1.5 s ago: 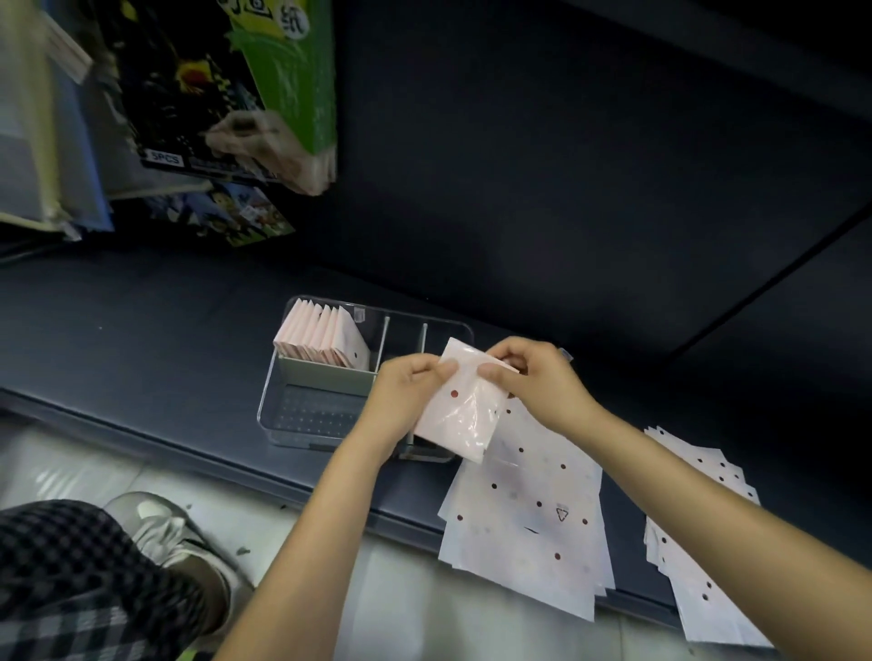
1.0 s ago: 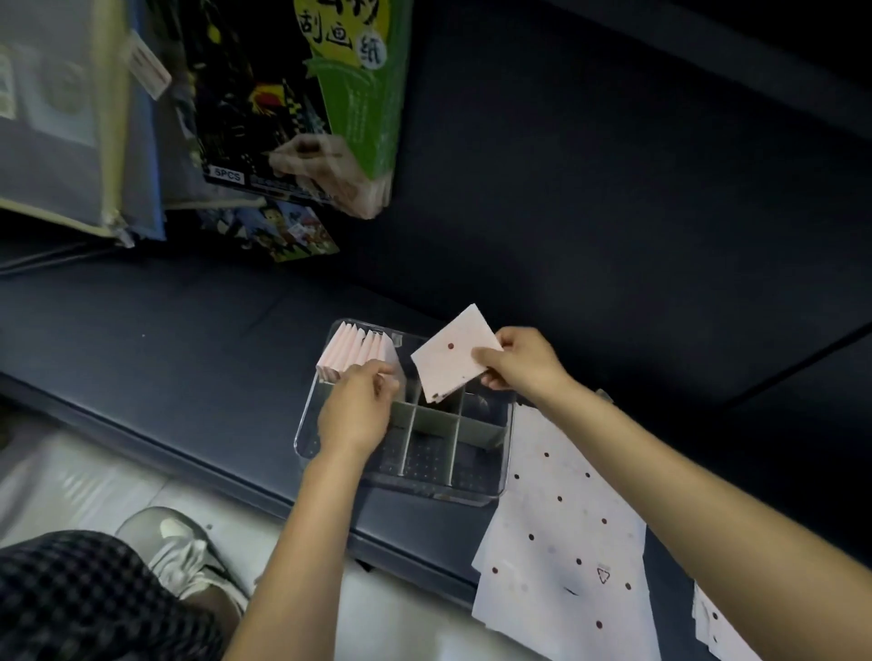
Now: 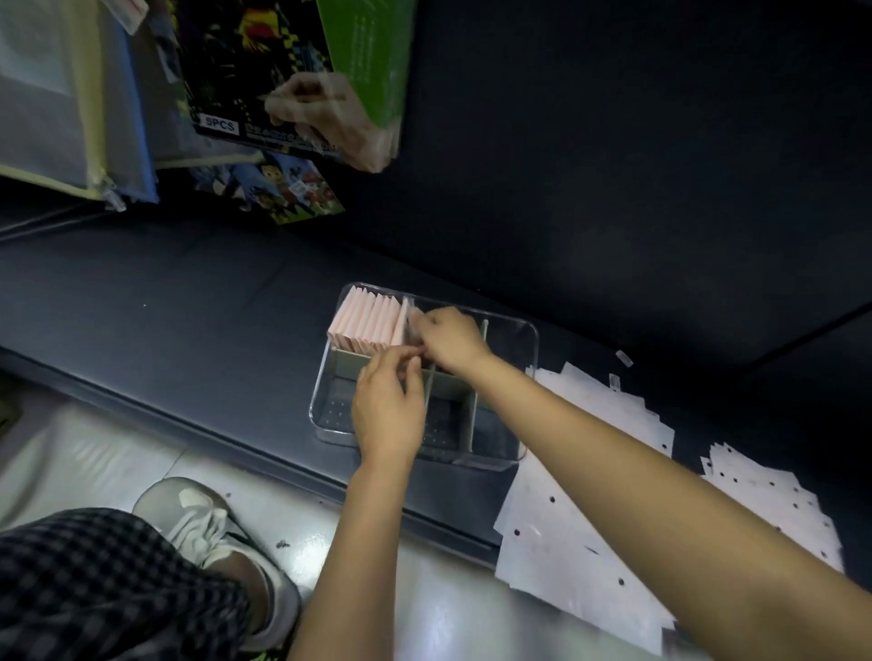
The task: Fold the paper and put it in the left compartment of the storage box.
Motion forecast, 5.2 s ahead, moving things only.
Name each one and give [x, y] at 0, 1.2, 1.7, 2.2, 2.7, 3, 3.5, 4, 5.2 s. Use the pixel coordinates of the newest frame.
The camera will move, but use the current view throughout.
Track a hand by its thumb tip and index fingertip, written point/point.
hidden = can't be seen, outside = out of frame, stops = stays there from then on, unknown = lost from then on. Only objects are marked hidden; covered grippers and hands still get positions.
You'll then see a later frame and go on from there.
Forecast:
pink polka-dot bag: [403, 322] [418, 337] stops
pink polka-dot bag: [586, 504] [646, 515] [594, 493] [605, 494] [601, 493] [597, 493] [594, 529] stops
left hand: [409, 357]/[415, 348] [637, 486]/[649, 462] [602, 580]/[602, 513] [605, 605]/[607, 537] [602, 596]/[604, 536] [597, 589]/[596, 536] [551, 551]/[568, 533] [552, 511]/[537, 491] [607, 575]/[589, 500]
right hand: [411, 307]/[412, 346] [703, 504]/[704, 511] [651, 458]/[646, 462] [608, 562]/[599, 529] [670, 589]/[671, 584] [628, 573]/[638, 573] [650, 592]/[644, 592] [642, 517]/[653, 524] [642, 556]/[663, 515]

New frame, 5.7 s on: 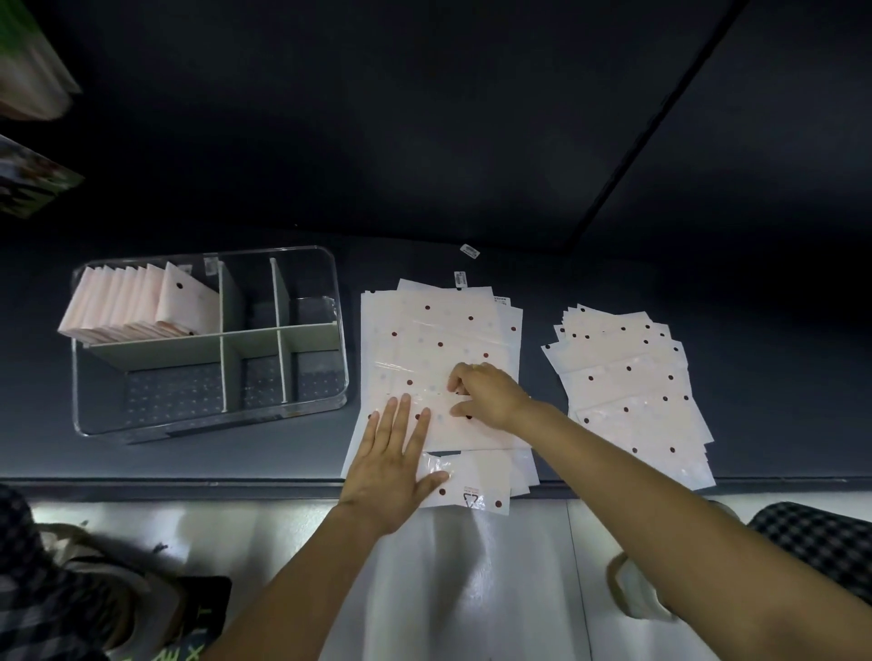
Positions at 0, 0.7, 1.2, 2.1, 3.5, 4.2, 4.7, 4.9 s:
pink polka-dot bag: [450, 420] [460, 415] [465, 433] [474, 469] [291, 303] [172, 260] [196, 284] [183, 284]
left hand: [447, 469]/[423, 403] [441, 419]/[450, 427] [431, 426]/[435, 442] [433, 404]/[440, 425] [208, 304]/[212, 293] [150, 328]/[150, 305] [163, 336]/[158, 297] [158, 332]/[154, 294]
right hand: [451, 406]/[452, 387] [469, 405]/[470, 414] [478, 429]/[496, 439] [509, 417]/[502, 429] [312, 298]/[319, 300] [191, 251]/[177, 248] [200, 288]/[192, 297] [171, 286]/[186, 313]

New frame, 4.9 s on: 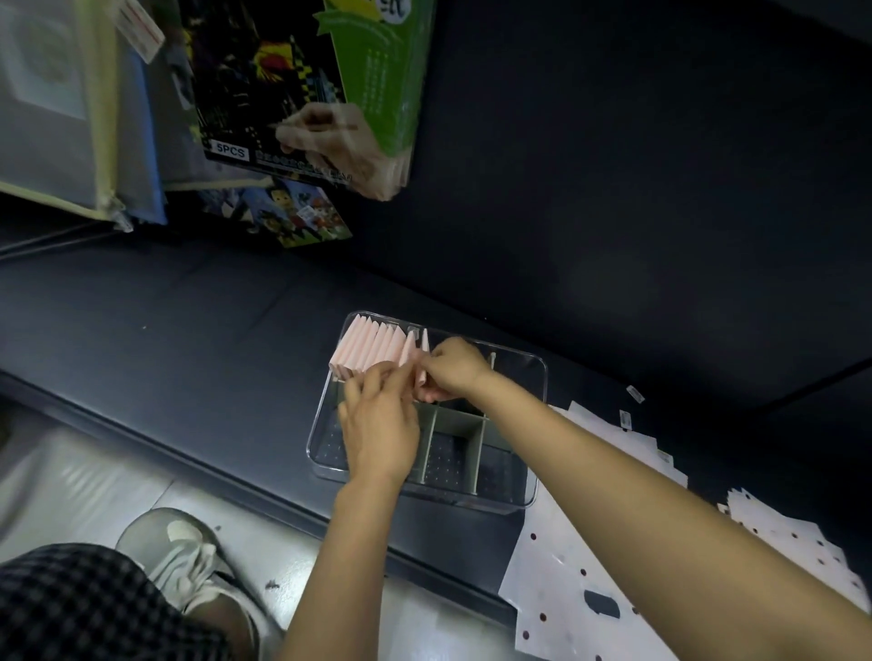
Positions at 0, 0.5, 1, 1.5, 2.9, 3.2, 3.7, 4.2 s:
pink polka-dot bag: [583, 545] [583, 545] [595, 540] [647, 545] [608, 519] [608, 520] [603, 519] [610, 595]
left hand: [401, 390]/[408, 356] [474, 412]/[483, 398] [553, 647]/[566, 580] [669, 568]/[645, 529] [608, 613]/[622, 557] [609, 611]/[614, 554] [612, 609]/[610, 542] [572, 600]/[563, 586]
right hand: [415, 351]/[422, 380] [520, 417]/[512, 409] outside [745, 571]/[748, 587] [657, 622]/[655, 567] [694, 623]/[690, 609] [655, 606]/[658, 600] [693, 630]/[694, 640]

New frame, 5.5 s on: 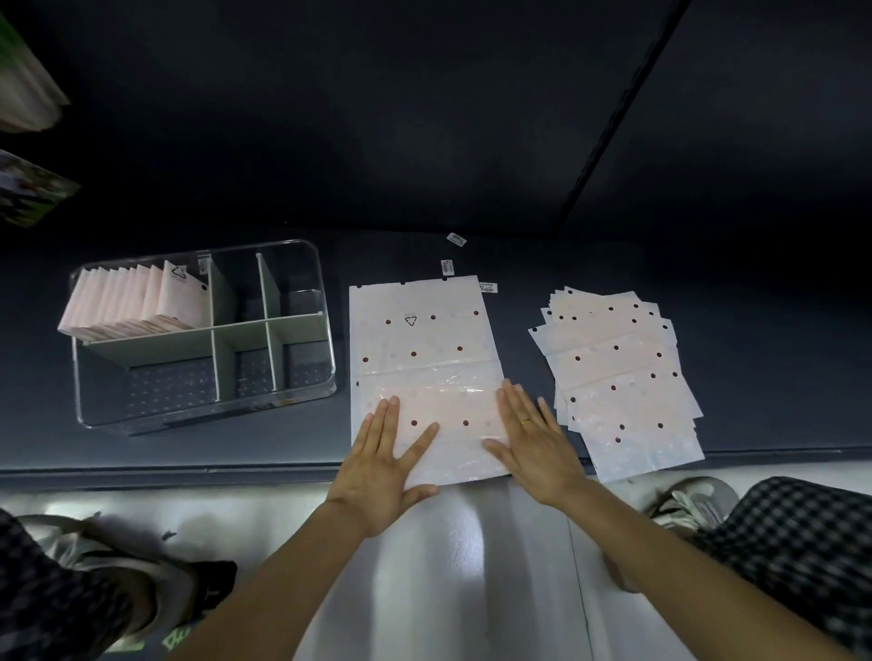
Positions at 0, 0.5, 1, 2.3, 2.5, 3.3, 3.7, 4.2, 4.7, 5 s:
pink polka-dot bag: [447, 413] [440, 418] [444, 430] [455, 418] [458, 405] [437, 445] [415, 423] [307, 311] [204, 275] [182, 275]
left hand: [439, 482]/[434, 418] [425, 480]/[435, 431] [408, 420]/[394, 411] [421, 419]/[424, 417] [417, 407]/[423, 399] [416, 382]/[417, 394] [414, 377]/[410, 379] [252, 309]/[253, 304] [153, 310]/[160, 300] [167, 325]/[172, 299]
right hand: [486, 438]/[502, 385] [439, 407]/[441, 386] [444, 411]/[456, 412] [467, 409]/[457, 410] [475, 405]/[463, 393] [492, 389]/[457, 382] [432, 387]/[454, 418] [325, 305]/[326, 308] [225, 263]/[215, 272] [173, 279]/[193, 296]

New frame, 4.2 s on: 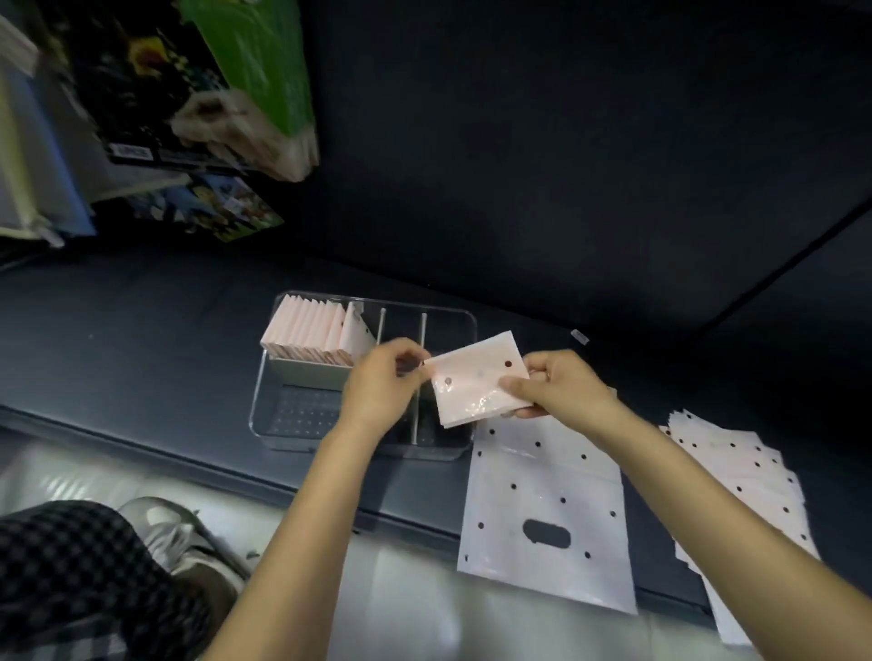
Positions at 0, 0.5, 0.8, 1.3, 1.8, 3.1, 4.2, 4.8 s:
pink polka-dot bag: [477, 380] [380, 322] [358, 317] [358, 335] stops
pink polka-dot bag: [545, 491] [545, 491] [545, 491] [545, 491] [551, 481] [557, 465] stops
left hand: [429, 366]/[430, 361] [336, 343]/[337, 335] [343, 359]/[349, 337] [439, 384]/[445, 379] [492, 569]/[510, 522] [546, 558]/[533, 488] [524, 544]/[521, 499] [505, 517]/[507, 492]
right hand: [501, 380]/[499, 382] [402, 317]/[391, 322] [353, 319]/[361, 337] [458, 399]/[453, 399] [600, 593]/[597, 589] [595, 419]/[593, 400] [585, 548]/[582, 540] [581, 514]/[579, 511]

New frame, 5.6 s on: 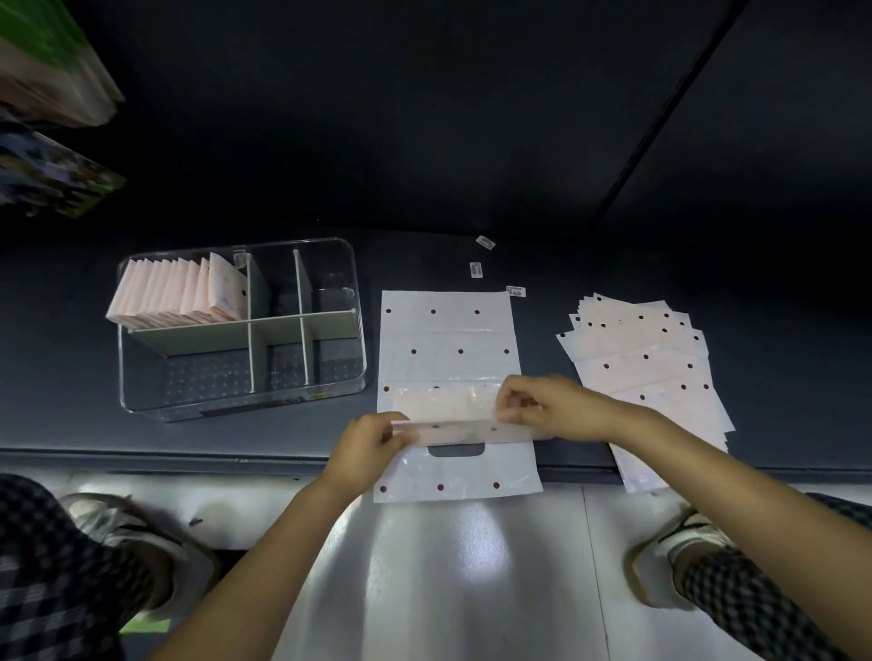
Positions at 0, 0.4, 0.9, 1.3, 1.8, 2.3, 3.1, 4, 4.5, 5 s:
pink polka-dot bag: [461, 416] [471, 410] [467, 413] [476, 394] [473, 417] [464, 420] [475, 437] [436, 401] [290, 270] [239, 266]
left hand: [412, 432]/[412, 439] [426, 432]/[411, 383] [458, 466]/[452, 417] [440, 423]/[426, 418] [454, 410]/[462, 414] [444, 408]/[454, 408] [415, 371]/[436, 365] [418, 395]/[411, 401] [204, 302]/[216, 291] [205, 312]/[203, 300]
right hand: [498, 415]/[503, 417] [480, 378]/[479, 384] [463, 399]/[466, 385] [479, 390]/[496, 395] [484, 389]/[486, 387] [481, 413]/[479, 420] [506, 395]/[499, 396] [460, 368]/[450, 385] [320, 270]/[324, 276] [265, 263]/[263, 266]

